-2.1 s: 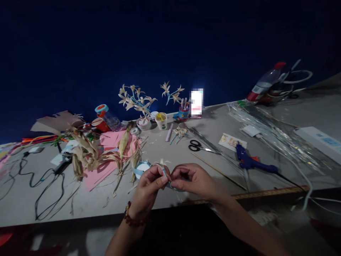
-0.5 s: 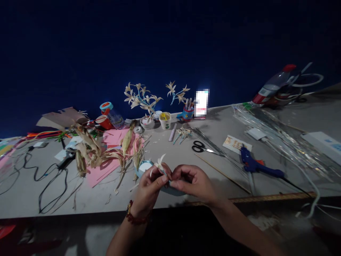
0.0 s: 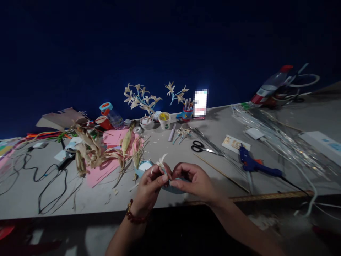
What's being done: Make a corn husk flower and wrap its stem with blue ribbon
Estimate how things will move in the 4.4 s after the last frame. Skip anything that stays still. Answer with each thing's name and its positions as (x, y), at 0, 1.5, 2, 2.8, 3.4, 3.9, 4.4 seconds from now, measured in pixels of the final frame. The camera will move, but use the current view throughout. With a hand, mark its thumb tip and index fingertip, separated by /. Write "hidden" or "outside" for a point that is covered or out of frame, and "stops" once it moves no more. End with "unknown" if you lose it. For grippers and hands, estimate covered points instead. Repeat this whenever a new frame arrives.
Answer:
light blue ribbon: (173, 187) (177, 179) (173, 183) (173, 184) (177, 180) (173, 182) (179, 178)

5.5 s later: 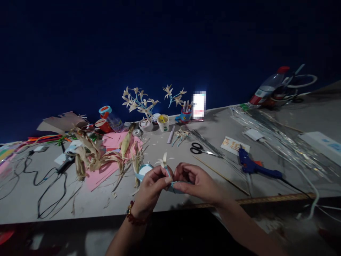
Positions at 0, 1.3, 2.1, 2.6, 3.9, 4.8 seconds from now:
light blue ribbon: (174, 186) (172, 191) (172, 190) (180, 181) stops
right hand: (173, 186)/(178, 181) (171, 185)/(179, 187) (172, 184)/(178, 184) (175, 179)/(179, 185) (174, 186)/(178, 184) (175, 183)/(176, 186)

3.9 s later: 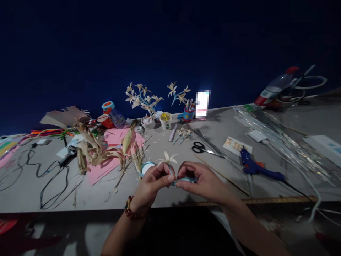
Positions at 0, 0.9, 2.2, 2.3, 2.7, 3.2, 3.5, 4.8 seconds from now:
corn husk flower with stem: (169, 163) (167, 162) (142, 202) (143, 197) (143, 179) (150, 182) (151, 182) (145, 182)
light blue ribbon: (184, 181) (181, 181) (170, 200) (167, 198) (154, 201) (162, 201) (163, 201) (157, 199)
black-handled scissors: (205, 149) (205, 149) (205, 149) (205, 149) (205, 149) (205, 149) (205, 149) (193, 181)
left hand: (174, 176)/(171, 179) (173, 176)/(170, 175) (159, 187)/(157, 188) unknown
right hand: (176, 183)/(180, 181) (177, 180)/(178, 183) (181, 219)/(178, 214) (183, 214)/(179, 213) (192, 191)/(191, 191) (202, 200)/(197, 198) (208, 169)/(206, 168) (195, 189)/(197, 188)

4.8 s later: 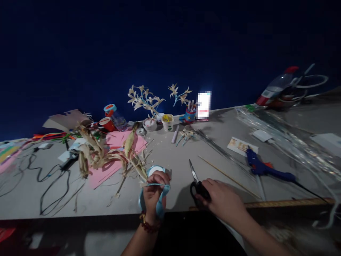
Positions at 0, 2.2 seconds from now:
corn husk flower with stem: (148, 184) (155, 173)
light blue ribbon: (161, 201) (171, 193)
black-handled scissors: (197, 183) (186, 191)
left hand: (162, 186)/(161, 187) (165, 170)/(167, 175)
right hand: (199, 191)/(202, 190) (183, 200)/(187, 204)

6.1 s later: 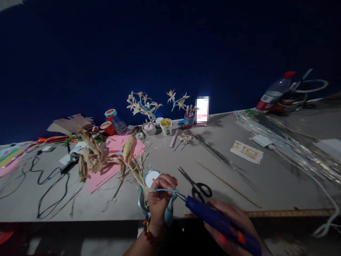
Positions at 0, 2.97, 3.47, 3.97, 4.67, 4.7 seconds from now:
corn husk flower with stem: (151, 191) (153, 182) (154, 182) (150, 180) (154, 180) (154, 180)
light blue ribbon: (169, 208) (168, 204) (168, 205) (163, 202) (171, 204) (171, 204)
blue hot glue gun: (221, 223) (218, 225) (221, 225) (242, 196) (264, 174) (266, 177)
left hand: (171, 191)/(170, 192) (171, 184)/(167, 185) (171, 185)/(166, 186) (168, 182)/(161, 183) (173, 183)/(169, 182) (174, 182)/(169, 182)
right hand: (209, 228)/(209, 219) (212, 216)/(209, 212) (211, 213)/(211, 215) (242, 196)/(237, 187) (255, 179)/(253, 172) (250, 181)/(247, 176)

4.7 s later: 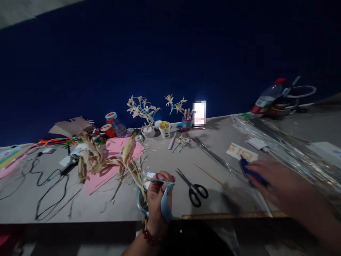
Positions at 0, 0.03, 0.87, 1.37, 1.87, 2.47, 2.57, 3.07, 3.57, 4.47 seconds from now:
corn husk flower with stem: (151, 179) (151, 179) (147, 194) (154, 179) (152, 193) (150, 218) (151, 219) (151, 201) (154, 202) (158, 187)
light blue ribbon: (166, 202) (166, 202) (173, 197) (179, 194) (178, 205) (178, 214) (182, 216) (179, 209) (180, 207) (181, 216)
left hand: (168, 182)/(165, 182) (169, 182)/(165, 182) (161, 187)/(161, 189) (168, 188)/(166, 188) unknown
right hand: (247, 180)/(245, 173) (242, 181)/(239, 176) (182, 203)/(183, 209) (186, 192)/(179, 180) (190, 209)/(183, 215) (192, 220)/(185, 224) (190, 219)/(188, 222) (177, 200)/(182, 202) (171, 208)/(178, 204) (176, 209)/(174, 210)

